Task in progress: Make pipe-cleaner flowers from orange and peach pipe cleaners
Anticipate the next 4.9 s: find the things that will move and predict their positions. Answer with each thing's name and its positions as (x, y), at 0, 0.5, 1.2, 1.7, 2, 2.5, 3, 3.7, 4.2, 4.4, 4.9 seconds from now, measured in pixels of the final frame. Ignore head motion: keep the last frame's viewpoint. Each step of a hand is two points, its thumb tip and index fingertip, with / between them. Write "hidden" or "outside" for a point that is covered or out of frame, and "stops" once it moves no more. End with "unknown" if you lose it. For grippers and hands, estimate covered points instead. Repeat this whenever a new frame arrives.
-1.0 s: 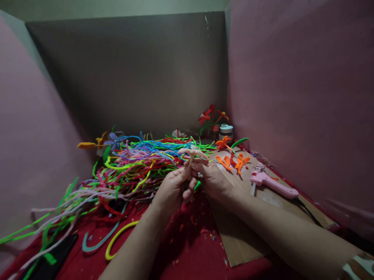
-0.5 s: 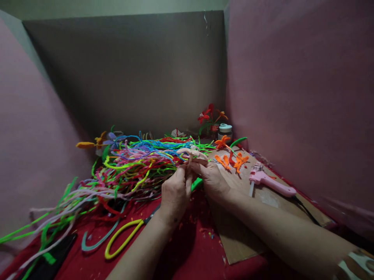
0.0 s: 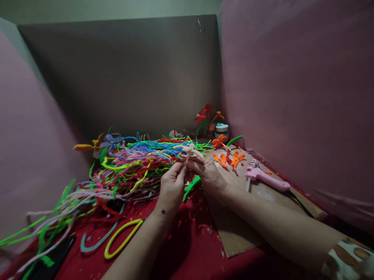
peach pipe-cleaner flower: (189, 152) (190, 152) (190, 153) (191, 153) (192, 155) (189, 154) (188, 154) (186, 156) (184, 162) stops
left hand: (190, 168)/(190, 173) (189, 167)/(190, 171) (189, 169)/(191, 174) (187, 167)/(191, 172) (190, 171)/(190, 175) (188, 166)/(188, 178) (188, 167)/(190, 171) (184, 173)/(187, 174) (183, 175)/(185, 184) (180, 178)/(186, 183) (185, 177)/(190, 178)
right hand: (187, 163)/(183, 154) (189, 162)/(186, 155) (189, 165)/(181, 158) (189, 165)/(181, 158) (187, 165)/(185, 162) (186, 165)/(181, 165) (187, 165)/(185, 164) (185, 167)/(183, 169) (181, 173)/(173, 165) (181, 177)/(178, 173) (180, 177)/(176, 175)

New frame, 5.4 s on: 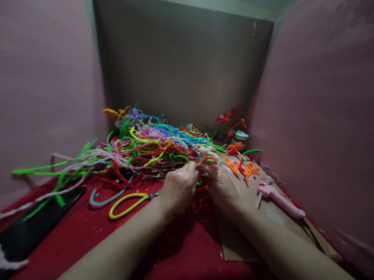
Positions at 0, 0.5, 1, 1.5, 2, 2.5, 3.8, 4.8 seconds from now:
peach pipe-cleaner flower: (205, 153) (207, 151) (209, 150) (206, 158) (212, 150) (210, 153) (210, 149) (208, 154)
left hand: (200, 174)/(199, 177) (201, 168)/(203, 173) (205, 163)/(204, 168) (201, 169)/(197, 181) (207, 167)/(202, 176) (202, 168)/(200, 177) (207, 163)/(202, 173) (199, 171)/(199, 172)
right hand: (201, 165)/(200, 162) (202, 163)/(201, 161) (204, 163)/(201, 165) (206, 166)/(198, 178) (207, 160)/(202, 163) (205, 162)/(201, 158) (206, 160)/(201, 161) (204, 162)/(201, 162)

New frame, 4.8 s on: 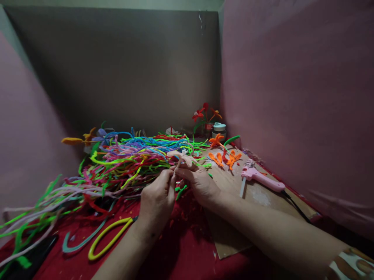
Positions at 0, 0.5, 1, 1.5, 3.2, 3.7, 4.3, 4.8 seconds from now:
peach pipe-cleaner flower: (182, 159) (181, 158) (179, 157) (178, 156) (185, 154) (184, 154) (191, 150) (198, 148)
right hand: (177, 170)/(175, 170) (175, 172)/(172, 171) (176, 172)/(173, 173) (176, 174)/(175, 164) (181, 168)/(177, 161) (181, 168)/(176, 161) (185, 163)/(184, 159) (189, 156)/(189, 152)

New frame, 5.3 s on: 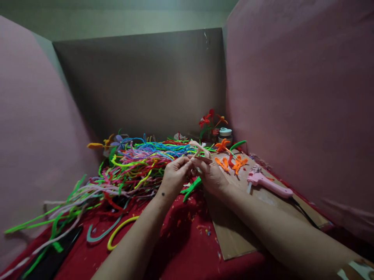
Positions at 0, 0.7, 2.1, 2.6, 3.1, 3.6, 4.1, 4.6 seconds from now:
peach pipe-cleaner flower: (199, 150) (196, 157) (189, 157) stops
left hand: (195, 162)/(193, 169) (192, 171)/(191, 178) (187, 173)/(188, 178) (190, 178)/(190, 183) (183, 179)/(186, 184) (184, 176)/(186, 182) (187, 173)/(184, 183) (187, 175)/(190, 176)
right hand: (193, 161)/(192, 158) (190, 167)/(190, 161) (186, 171)/(183, 170) (187, 172)/(186, 170) (185, 172)/(186, 170) (184, 172)/(182, 166) (186, 173)/(184, 171) (185, 173)/(183, 170)

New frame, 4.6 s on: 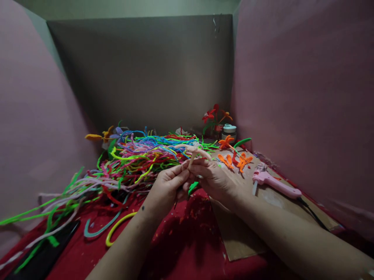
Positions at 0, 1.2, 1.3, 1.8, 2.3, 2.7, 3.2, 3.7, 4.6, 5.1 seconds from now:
left hand: (192, 170)/(194, 171) (192, 173)/(193, 176) (193, 173)/(192, 179) (192, 173)/(194, 173) (192, 172)/(193, 182) (192, 174)/(193, 181) (190, 172)/(194, 181) (188, 176)/(191, 184) (190, 172)/(190, 183) (188, 177)/(193, 181)
right hand: (190, 168)/(188, 165) (190, 168)/(193, 172) (190, 168)/(192, 171) (191, 171)/(193, 169) (191, 170)/(187, 155) (189, 171)/(190, 170) (189, 175)/(185, 162) (185, 174)/(187, 175) stops

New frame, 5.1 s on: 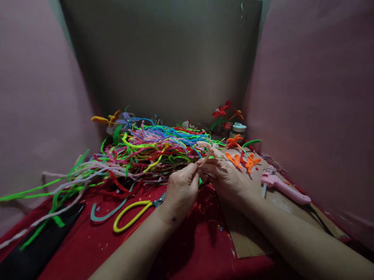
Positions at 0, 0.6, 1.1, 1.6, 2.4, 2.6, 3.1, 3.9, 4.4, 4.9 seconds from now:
left hand: (201, 172)/(206, 176) (206, 169)/(207, 172) (208, 168)/(206, 178) (206, 168)/(209, 174) (207, 170)/(208, 172) (201, 172)/(206, 175) (206, 166)/(207, 175) (204, 173)/(206, 168) (198, 173)/(204, 175) (202, 168)/(201, 179)
right hand: (202, 167)/(203, 167) (204, 166)/(206, 166) (205, 164)/(209, 176) (206, 169)/(200, 164) (207, 164)/(209, 165) (204, 165)/(205, 165) (206, 164)/(203, 162) (205, 164)/(207, 162) (205, 166)/(205, 157) (204, 165)/(201, 165)

